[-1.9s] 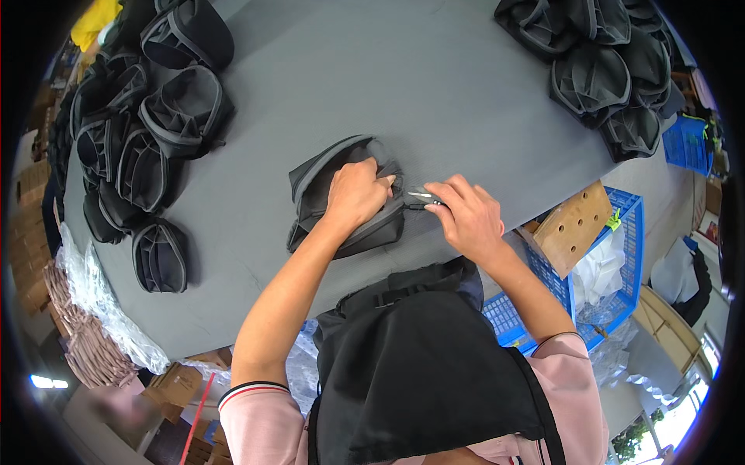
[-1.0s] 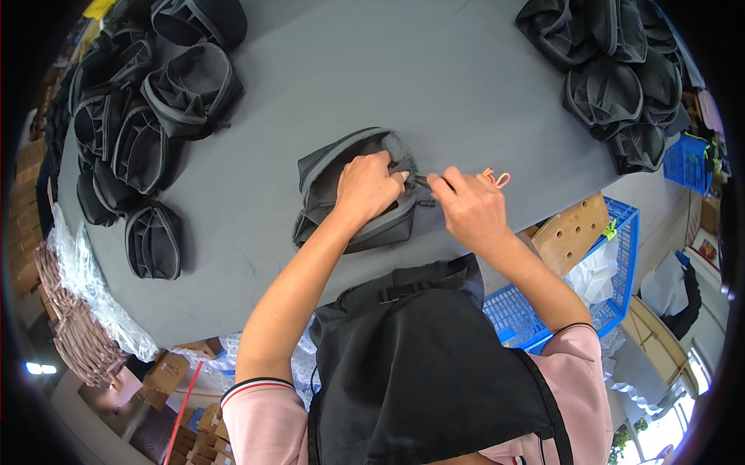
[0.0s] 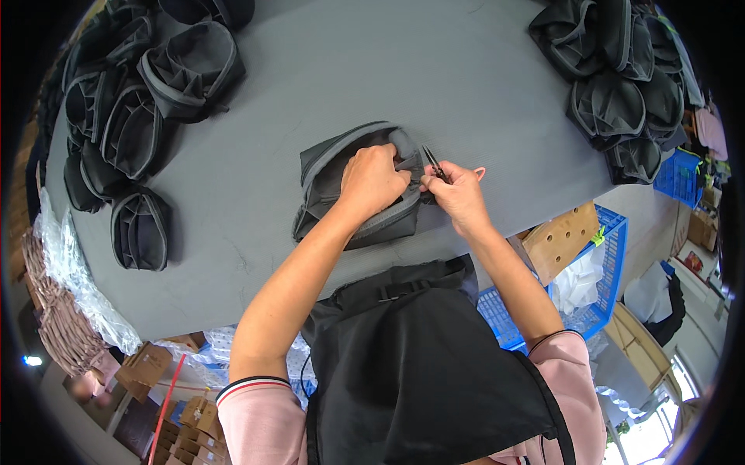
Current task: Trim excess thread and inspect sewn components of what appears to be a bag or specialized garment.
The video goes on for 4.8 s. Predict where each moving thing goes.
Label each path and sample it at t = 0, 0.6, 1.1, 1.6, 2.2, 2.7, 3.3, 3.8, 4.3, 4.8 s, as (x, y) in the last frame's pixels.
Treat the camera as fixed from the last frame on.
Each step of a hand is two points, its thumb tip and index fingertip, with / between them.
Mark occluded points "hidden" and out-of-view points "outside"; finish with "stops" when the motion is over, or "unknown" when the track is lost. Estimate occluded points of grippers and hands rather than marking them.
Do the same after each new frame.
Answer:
black zip pouch with grey trim: (356, 186) (357, 181) (357, 182) (360, 190) (361, 193) (369, 199) (405, 250) (404, 263) (411, 262) (417, 264)
black thread snips with orange cord: (439, 170) (443, 166) (437, 186) (442, 193) (427, 155) (443, 160) (468, 217) (466, 232) (456, 271) (452, 272)
left hand: (400, 175)/(390, 167) (400, 173)/(396, 163) (403, 172)/(396, 159) (407, 175)/(396, 169) (410, 183)/(394, 175) (427, 184)/(409, 176) (442, 234)/(434, 213) (440, 249)/(431, 227) (404, 221)/(418, 210) (407, 221)/(420, 213)
right hand: (423, 175)/(422, 174) (428, 175)/(426, 174) (443, 196)/(443, 177) (447, 200)/(445, 188) (405, 166)/(421, 155) (426, 163)/(438, 156) (467, 226)/(470, 205) (460, 241)/(465, 226) (450, 276)/(460, 261) (453, 276)/(461, 268)

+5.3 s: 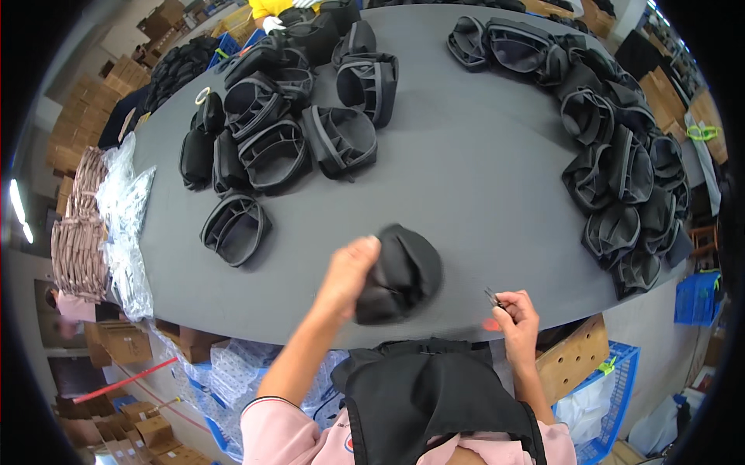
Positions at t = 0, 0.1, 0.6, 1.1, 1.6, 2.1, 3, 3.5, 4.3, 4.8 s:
black zip pouch with grey trim: (397, 276) (344, 234) (274, 195) stops
black zip pouch with grey trim: (589, 177) (589, 177) (589, 177) (582, 181) (505, 214) (441, 245) (398, 255) (416, 247) stops
black thread snips with orange cord: (498, 302) (512, 301) (582, 228) (590, 175) (529, 231) (491, 307) (465, 265) (478, 264) (469, 271) (470, 273)
left hand: (373, 237)/(385, 247) (319, 199)/(323, 225) (319, 229)/(309, 191) (340, 233)/(328, 200) (443, 263)/(452, 226) (423, 286)/(423, 268) (424, 264)/(409, 275) (445, 267)/(437, 273) stops
right hand: (492, 311)/(495, 298) (502, 311)/(508, 297) (584, 219)/(576, 221) (583, 166)/(590, 151) (529, 237)/(518, 214) (475, 305)/(474, 297) (439, 268)/(445, 261) (455, 264)/(461, 258) (467, 278)/(474, 263) (468, 279)/(474, 267)

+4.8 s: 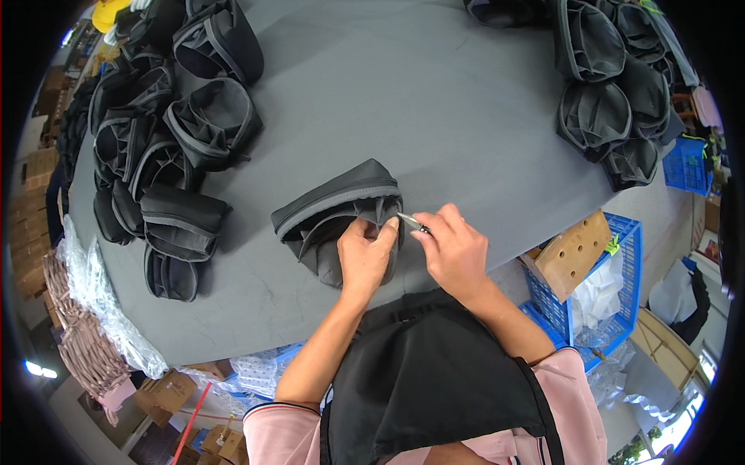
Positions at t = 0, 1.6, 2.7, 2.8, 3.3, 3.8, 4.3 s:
black zip pouch with grey trim: (339, 222) (344, 226) (375, 279) (374, 281) (373, 279) (378, 274) (386, 280)
black thread snips with orange cord: (419, 226) (439, 246) (450, 283) (446, 289) (451, 292) (427, 238) (429, 242)
left hand: (392, 220)/(380, 234) (396, 221)/(390, 234) (413, 307)/(409, 286) (414, 307)/(409, 285) (419, 308)/(410, 289) (425, 299)/(412, 296) (422, 305)/(412, 297)
right hand: (420, 233)/(422, 217) (422, 255)/(421, 234) (441, 286)/(443, 267) (442, 292)/(444, 274) (444, 298)/(445, 283) (428, 237)/(425, 228) (431, 244)/(423, 231)

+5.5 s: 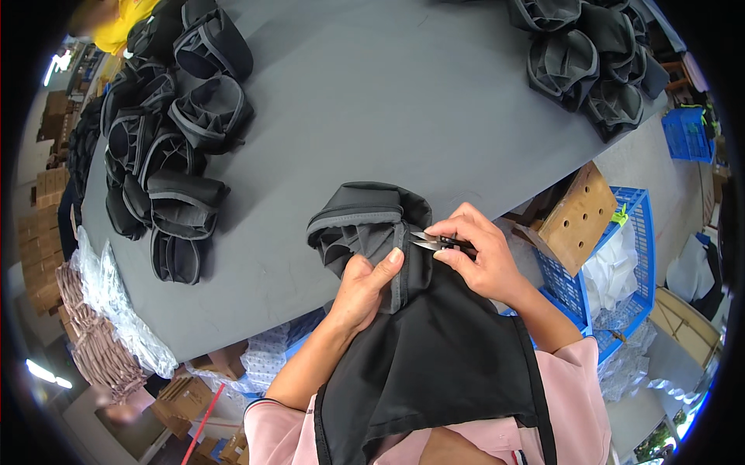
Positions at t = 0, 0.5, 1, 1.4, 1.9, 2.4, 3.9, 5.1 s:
black zip pouch with grey trim: (370, 242) (368, 239) (371, 236) (377, 232) (357, 243) (351, 234) (364, 231) (367, 229)
black thread snips with orange cord: (441, 242) (446, 241) (439, 237) (454, 215) (440, 216) (417, 204) (439, 199) (415, 205)
left hand: (395, 247)/(403, 264) (400, 249)/(405, 241) (404, 244)/(380, 277) (404, 230)/(414, 254) (430, 259)/(415, 276) (422, 244)/(419, 232) (387, 193)/(374, 195) (391, 192)/(377, 194)
right hand: (438, 252)/(435, 232) (442, 247)/(439, 230) (437, 244)/(434, 229) (432, 233)/(436, 216) (416, 242)/(420, 235) (405, 220)/(410, 215) (415, 201)/(420, 189) (422, 209)/(414, 195)

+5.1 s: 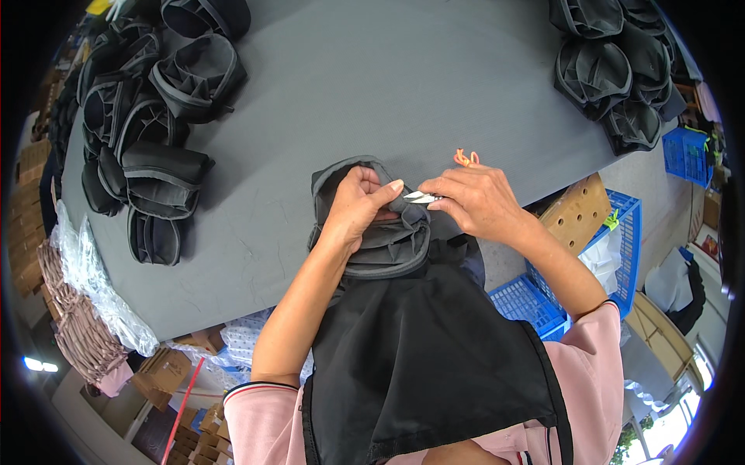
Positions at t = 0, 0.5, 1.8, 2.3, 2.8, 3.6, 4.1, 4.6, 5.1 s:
black zip pouch with grey trim: (370, 219) (368, 215) (372, 210) (373, 209) (374, 208) (371, 219) (378, 211) (381, 207) (394, 230)
black thread snips with orange cord: (428, 199) (444, 193) (443, 202) (438, 195) (443, 179) (423, 171) (435, 159) (464, 163) (475, 229)
left hand: (401, 180)/(383, 180) (412, 191)/(386, 208) (411, 188)/(396, 189) (411, 188)/(394, 187) (409, 193)/(397, 190) (422, 216)/(397, 206) (432, 218)/(406, 203) (425, 205)/(415, 194) (423, 207)/(419, 197)
right hand: (435, 204)/(429, 188) (422, 201)/(430, 199) (450, 210)/(447, 195) (453, 206)/(446, 193) (423, 190)/(430, 182) (416, 173)/(426, 165) (412, 181)/(430, 174) (441, 176)/(447, 169) (464, 234)/(474, 213)

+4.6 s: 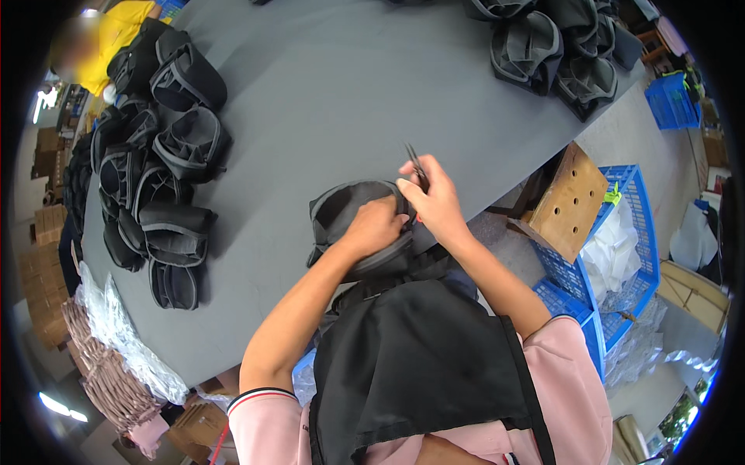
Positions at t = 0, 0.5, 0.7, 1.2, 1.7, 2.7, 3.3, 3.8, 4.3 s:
black zip pouch with grey trim: (361, 229) (365, 243) (367, 247) (368, 246) (360, 246) (359, 246) (352, 244) (327, 223) (109, 168)
black thread snips with orange cord: (419, 172) (435, 227) (417, 219) (409, 214) (422, 232) (417, 240) (410, 236) (435, 201) (499, 126)
left hand: (399, 220)/(390, 213) (385, 218)/(383, 211) (390, 223)/(388, 215) (395, 229)/(395, 215) (376, 226)/(376, 213) (365, 213)/(370, 217) (366, 211)/(367, 223) (282, 193)/(298, 195) (142, 199)/(121, 187)
right hand: (401, 188)/(405, 181) (426, 234)/(431, 213) (420, 227)/(418, 209) (419, 219)/(411, 203) (424, 236)/(422, 222) (422, 246)/(417, 231) (418, 240)/(411, 227) (425, 217)/(420, 202) (481, 111)/(477, 118)

